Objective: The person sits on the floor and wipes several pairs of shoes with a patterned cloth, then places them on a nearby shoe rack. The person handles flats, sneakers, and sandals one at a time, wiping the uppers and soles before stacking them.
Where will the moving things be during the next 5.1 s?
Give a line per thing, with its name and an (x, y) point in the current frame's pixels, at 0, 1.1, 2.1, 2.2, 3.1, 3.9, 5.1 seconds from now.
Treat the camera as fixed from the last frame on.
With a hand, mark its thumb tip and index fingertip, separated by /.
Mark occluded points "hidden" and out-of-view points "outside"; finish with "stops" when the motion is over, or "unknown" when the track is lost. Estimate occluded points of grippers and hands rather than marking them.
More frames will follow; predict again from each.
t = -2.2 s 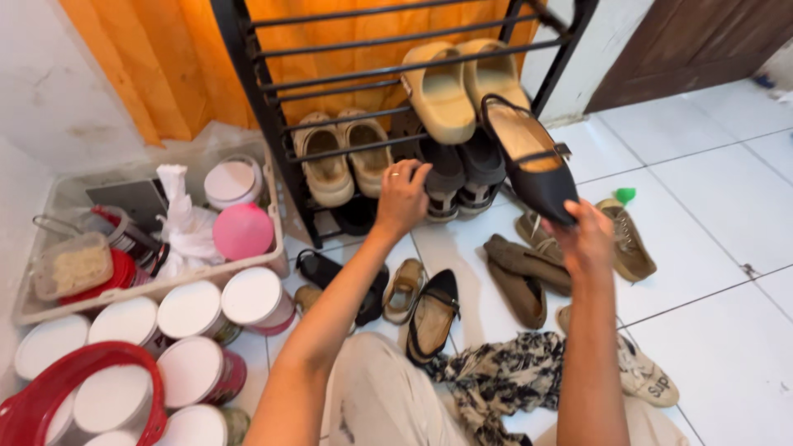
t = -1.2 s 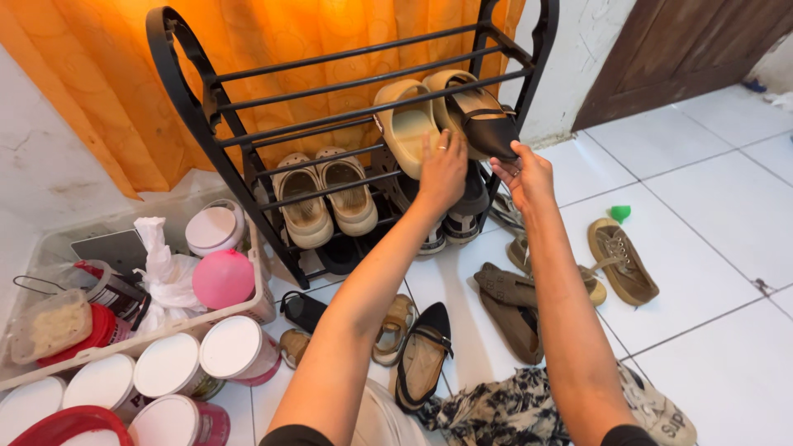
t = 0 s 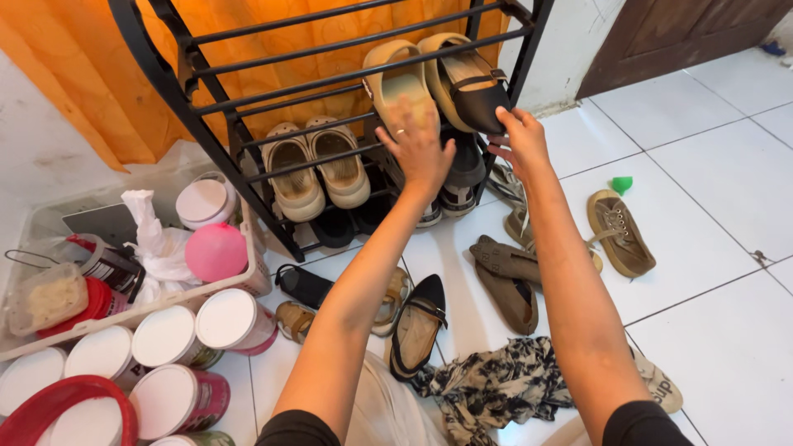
black pointed flat with strap: (418, 326) (418, 326) (422, 329) (419, 323) (458, 216) (421, 103) (417, 106)
left hand: (451, 143)/(428, 105) (446, 47)/(448, 44) (408, 337)/(403, 335) (413, 361)/(401, 352) (396, 134)/(409, 133) (393, 54)/(382, 35) (382, 47)/(383, 48)
right hand: (501, 111)/(499, 112) (510, 129)/(495, 107) (438, 331)/(448, 326) (429, 344)/(441, 333) (511, 241)/(503, 216) (445, 126)/(452, 109) (439, 141)/(454, 122)

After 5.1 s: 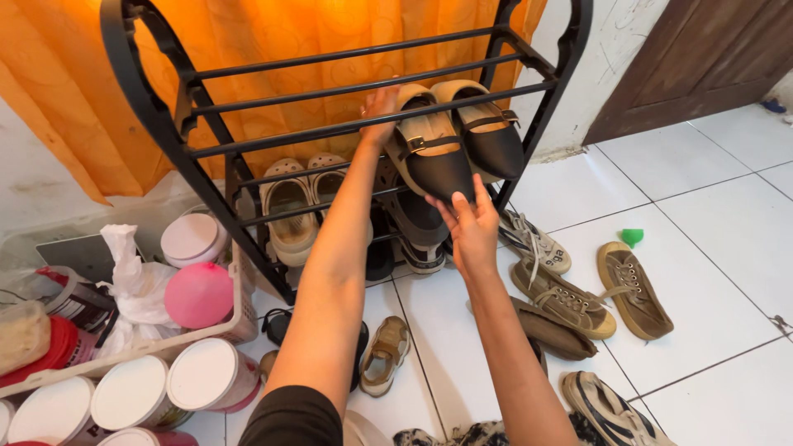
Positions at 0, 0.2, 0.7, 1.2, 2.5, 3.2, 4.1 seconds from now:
black pointed flat with strap: (434, 151) (439, 148) (434, 144) (434, 142) hidden outside outside
black and cream patterned cloth: (477, 437) (477, 437) (477, 437) (477, 437) outside outside outside
cream lace-up sneaker with toe lettering: (610, 413) (610, 413) (610, 413) (610, 413) (610, 413) (610, 413) (675, 444)
left hand: (397, 87)/(397, 86) (388, 102)/(393, 88) (408, 121)/(392, 87) (403, 111)/(391, 86) outside (583, 334)/(591, 327) (665, 442)/(662, 420)
right hand: (459, 195)/(475, 173) (472, 190)/(475, 167) (461, 185)/(472, 165) (452, 174)/(463, 158) outside (505, 441)/(517, 422) (520, 430)/(526, 412)

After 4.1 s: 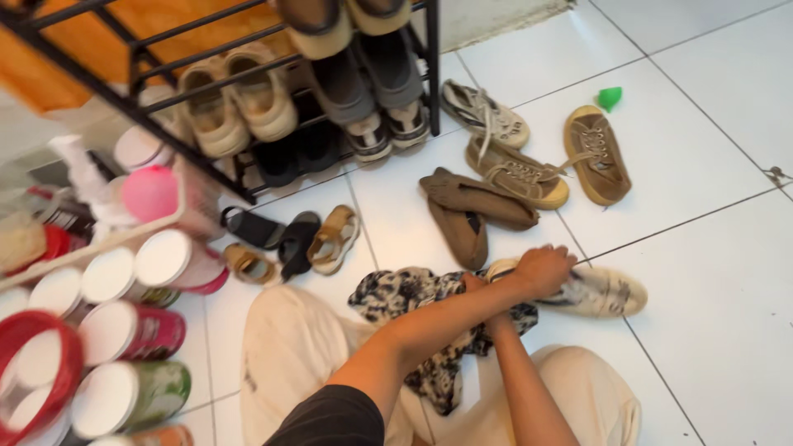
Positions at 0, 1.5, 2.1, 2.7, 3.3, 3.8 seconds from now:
black and cream patterned cloth: (428, 316) (489, 314) stops
cream lace-up sneaker with toe lettering: (580, 289) (411, 274) (408, 308) (426, 310) (424, 329) (422, 328)
left hand: (563, 285)/(564, 267) (405, 298)/(400, 284) (411, 346)/(393, 313) (396, 322)/(394, 307) (346, 262)/(355, 271) (402, 339)/(390, 301)
right hand: (450, 296)/(459, 282) (425, 306)/(428, 301) (421, 319)/(430, 320) (433, 332)/(443, 326) (433, 356)/(424, 312) (421, 342)/(420, 333)

